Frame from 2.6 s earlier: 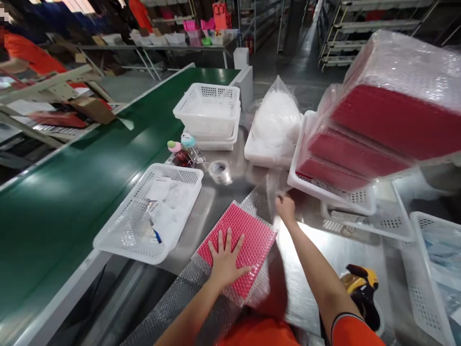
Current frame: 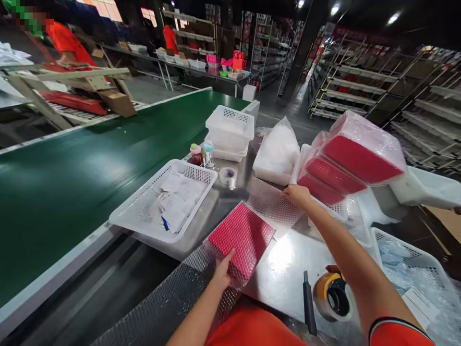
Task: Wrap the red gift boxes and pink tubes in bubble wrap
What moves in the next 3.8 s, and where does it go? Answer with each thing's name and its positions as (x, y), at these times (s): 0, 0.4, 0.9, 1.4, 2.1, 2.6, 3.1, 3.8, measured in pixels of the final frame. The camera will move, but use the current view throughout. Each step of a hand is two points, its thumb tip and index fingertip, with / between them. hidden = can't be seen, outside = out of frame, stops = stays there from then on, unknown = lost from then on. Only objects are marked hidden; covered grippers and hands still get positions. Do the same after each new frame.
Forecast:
bubble wrap sheet: (196, 286) (192, 287) (192, 288) (191, 295) (186, 296) (187, 293) (166, 311) (172, 305)
left hand: (235, 249)/(227, 250) (235, 252)/(230, 254) (234, 255)/(229, 255) (232, 263)/(228, 262) (226, 264)/(222, 261) (229, 260)/(224, 260) (228, 259)/(222, 257) (229, 252)/(224, 256)
right hand: (282, 194)/(284, 196) (282, 193)/(283, 195) (284, 187)/(285, 189) (283, 188)/(285, 190) (285, 188)/(285, 191) (280, 190)/(282, 194) (229, 263)/(227, 262) (237, 255)/(236, 241)

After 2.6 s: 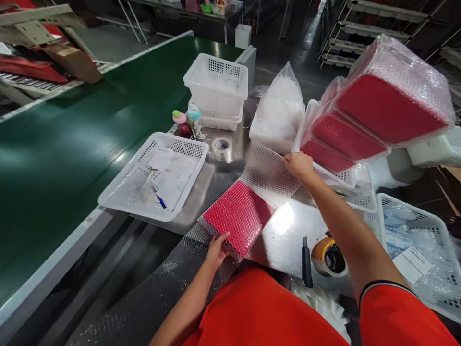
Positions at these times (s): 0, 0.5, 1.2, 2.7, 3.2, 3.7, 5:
red gift box: (238, 215) (239, 211) (239, 211) (234, 217) (228, 226) (242, 205) (253, 195)
bubble wrap sheet: (184, 269) (174, 277) (179, 271) (159, 287) (144, 312) (151, 305) (182, 274)
black utility knife: (306, 263) (306, 263) (306, 263) (306, 263) (306, 263) (306, 263) (227, 232)
right hand: (282, 160)/(284, 164) (229, 237)/(227, 234) (237, 228)/(235, 215) (224, 235)/(226, 209) (217, 253)/(206, 225) (225, 228)/(215, 217) (234, 241)/(233, 234)

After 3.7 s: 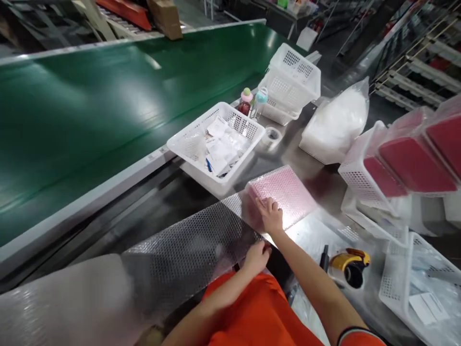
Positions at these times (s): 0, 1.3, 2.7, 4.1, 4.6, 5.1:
red gift box: (282, 197) (293, 192) (293, 192) (290, 194) (287, 193) (288, 188)
bubble wrap sheet: (191, 252) (215, 237) (219, 234) hidden hidden hidden
black utility knife: (324, 259) (265, 217) (319, 274) (316, 270) stops
left hand: (269, 244)/(269, 236) (244, 219)/(242, 199) (243, 221)/(238, 199) (274, 199)/(277, 204) (275, 194)/(274, 196) (297, 193)/(306, 182)
right hand: (265, 212)/(257, 199) (269, 226)/(266, 220) (317, 279)/(314, 272) (282, 208)/(281, 197) (306, 197)/(314, 192) (295, 215)/(293, 212)

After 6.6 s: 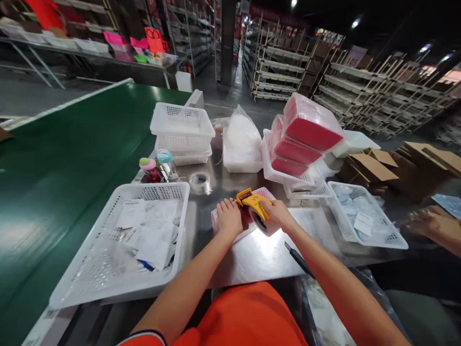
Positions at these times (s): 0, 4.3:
red gift box: (243, 213) (315, 113)
yellow and black tape dispenser: (256, 210) (318, 240)
white basket with stacked wrapped red boxes: (297, 142) (282, 172)
left hand: (239, 220)/(231, 199) (277, 184)/(272, 174)
right hand: (262, 201)/(264, 211) (385, 112)/(366, 124)

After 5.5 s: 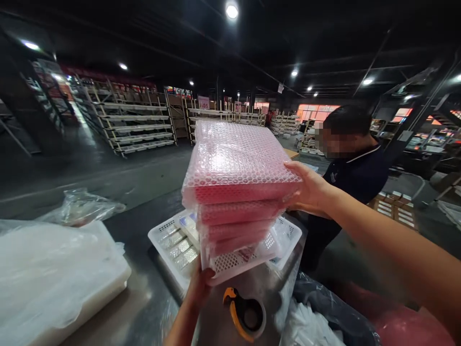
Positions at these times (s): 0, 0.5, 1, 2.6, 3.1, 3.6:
red gift box: (241, 165) (192, 146) (178, 150) (164, 150) (175, 149) (174, 149)
white basket with stacked wrapped red boxes: (236, 235) (198, 220) (188, 213) (180, 215) (187, 207) (184, 208)
left hand: (215, 272)/(211, 245) (188, 260)/(180, 238) (191, 250)/(180, 236) unknown
right hand: (282, 165)/(278, 170) (235, 142)/(230, 150) (211, 138)/(211, 148) (185, 143)/(198, 143) (204, 141)/(212, 136) (199, 147)/(207, 137)

